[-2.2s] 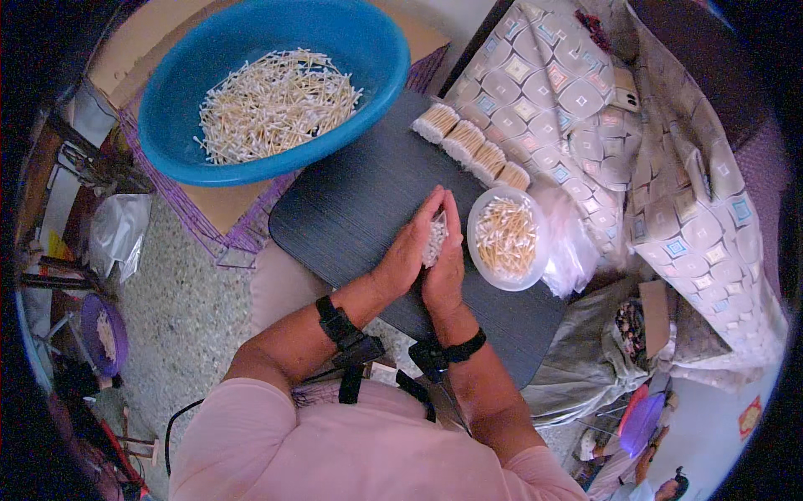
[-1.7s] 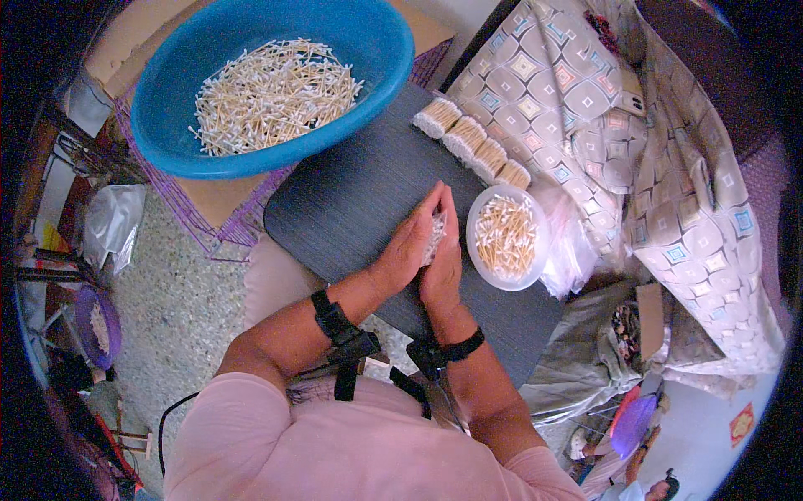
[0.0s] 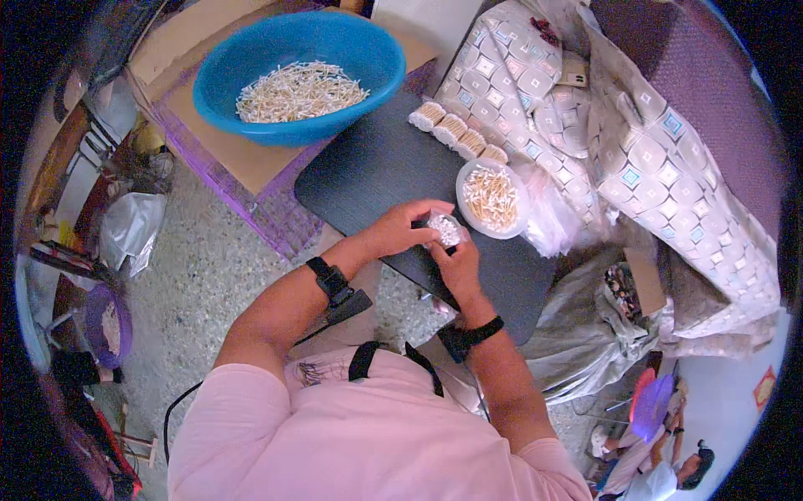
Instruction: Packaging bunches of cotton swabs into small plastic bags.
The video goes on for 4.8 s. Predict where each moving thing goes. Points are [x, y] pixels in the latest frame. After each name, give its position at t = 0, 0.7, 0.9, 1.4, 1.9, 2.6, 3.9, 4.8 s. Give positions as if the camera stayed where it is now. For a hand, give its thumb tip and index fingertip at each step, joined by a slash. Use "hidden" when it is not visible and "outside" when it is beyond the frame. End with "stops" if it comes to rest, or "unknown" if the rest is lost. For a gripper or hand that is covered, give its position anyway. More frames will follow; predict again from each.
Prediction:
left hand: [437, 233]/[449, 205] [440, 235]/[448, 216] [440, 237]/[443, 220] [441, 244]/[442, 224] [438, 243]/[439, 226] [441, 246]/[438, 227] [440, 244]/[440, 223] [440, 243]/[429, 229]
right hand: [430, 244]/[444, 225] [433, 243]/[446, 225] [434, 243]/[446, 225] [437, 250]/[449, 212] [428, 261]/[440, 214] [437, 258]/[455, 219] [446, 250]/[460, 223] [440, 248]/[452, 232]

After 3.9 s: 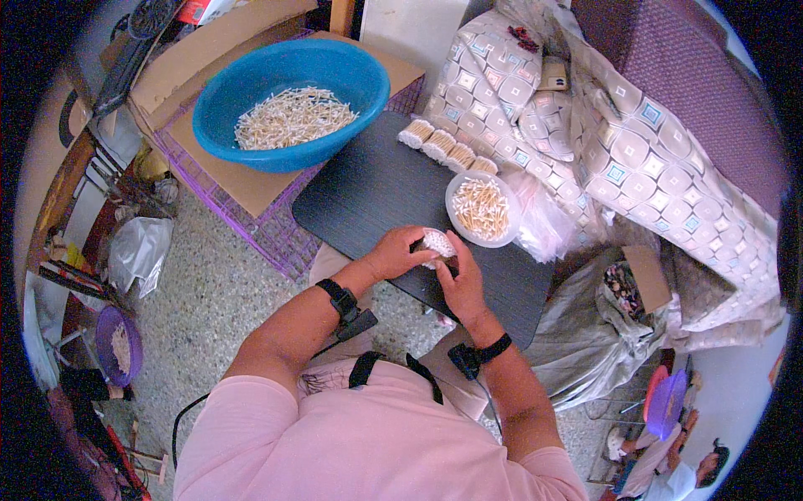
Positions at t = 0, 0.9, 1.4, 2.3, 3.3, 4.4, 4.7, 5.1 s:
right hand: [439, 262]/[451, 235] [434, 261]/[446, 245] [437, 263]/[448, 247] [435, 260]/[448, 243] [433, 259]/[445, 250] stops

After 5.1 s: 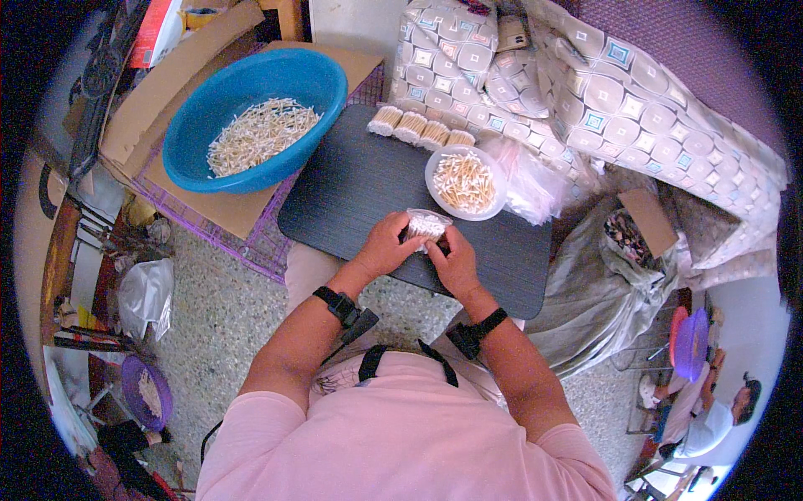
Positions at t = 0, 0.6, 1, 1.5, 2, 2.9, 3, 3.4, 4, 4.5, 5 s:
left hand: [422, 241]/[412, 222] [423, 242]/[414, 223] [422, 241]/[414, 224] [422, 244]/[415, 222] [423, 246]/[413, 225] [419, 244]/[416, 226] [420, 244]/[418, 225] [420, 245]/[420, 226] [408, 220]/[410, 215] [405, 224]/[404, 221] [411, 228]/[411, 225]
right hand: [427, 245]/[438, 232] [427, 245]/[438, 233] [428, 244]/[437, 231] [432, 241]/[439, 230] [431, 241]/[440, 220] [416, 259]/[417, 216] [421, 254]/[426, 214] [444, 236]/[448, 221] [447, 229]/[450, 225] [444, 234]/[448, 230] [445, 234]/[448, 231]

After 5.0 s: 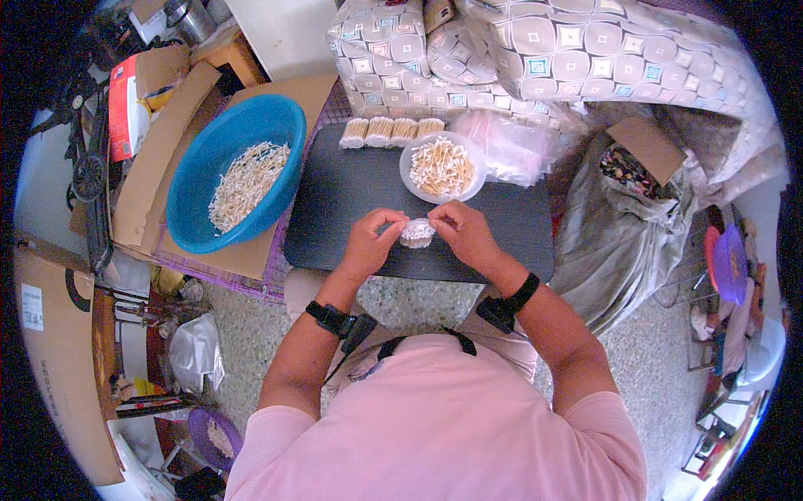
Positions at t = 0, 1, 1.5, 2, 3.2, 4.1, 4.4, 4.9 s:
left hand: [401, 227]/[401, 224] [408, 228]/[407, 225] [414, 232]/[412, 228] [408, 232]/[408, 230] [416, 248]/[414, 225] stops

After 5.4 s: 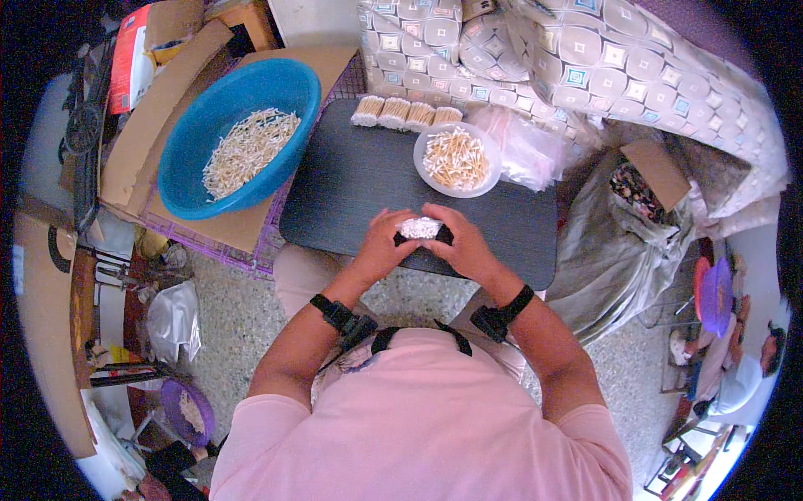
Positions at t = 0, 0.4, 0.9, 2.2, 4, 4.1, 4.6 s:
small clear bag of cotton swabs: [419, 229] [424, 230] [421, 227] [419, 216] [413, 200] stops
left hand: [417, 242]/[414, 217] [417, 246]/[414, 223] [419, 245]/[414, 222] [407, 220]/[407, 198] [394, 217]/[393, 199] [406, 223]/[408, 208] [412, 226]/[408, 198]
right hand: [428, 241]/[431, 208] [431, 241]/[429, 221] [433, 241]/[436, 221] [427, 206]/[419, 190] [433, 190]/[430, 176] [427, 191]/[429, 177] unknown

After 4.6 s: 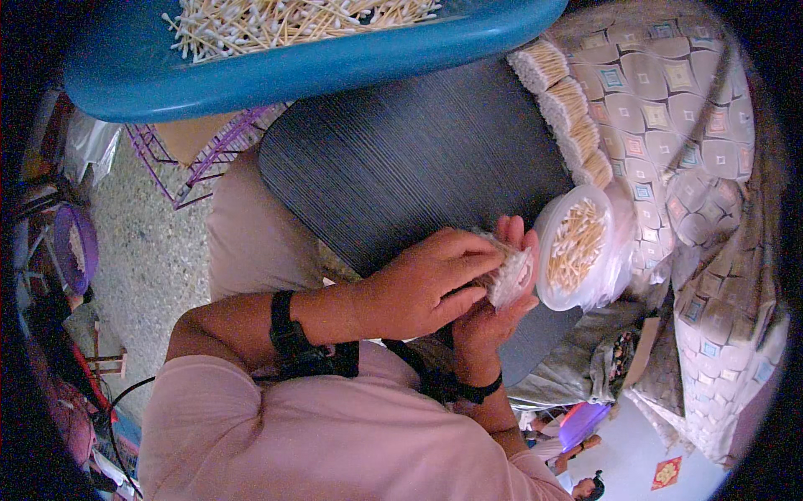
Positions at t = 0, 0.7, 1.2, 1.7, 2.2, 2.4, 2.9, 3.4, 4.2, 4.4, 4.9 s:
small clear bag of cotton swabs: [504, 271] [499, 272] [500, 270] [499, 273] [504, 248] [509, 229] [498, 238] [485, 248] [488, 269] [476, 261] [471, 265]
left hand: [476, 299]/[501, 259] [464, 274]/[485, 227] [465, 276]/[490, 225] [476, 285]/[497, 225] [506, 280]/[518, 214] [517, 256]/[514, 192] [511, 247]/[518, 198] [477, 227]/[492, 179] [478, 285]/[497, 198] [475, 273]/[492, 194] [480, 270]/[495, 192]

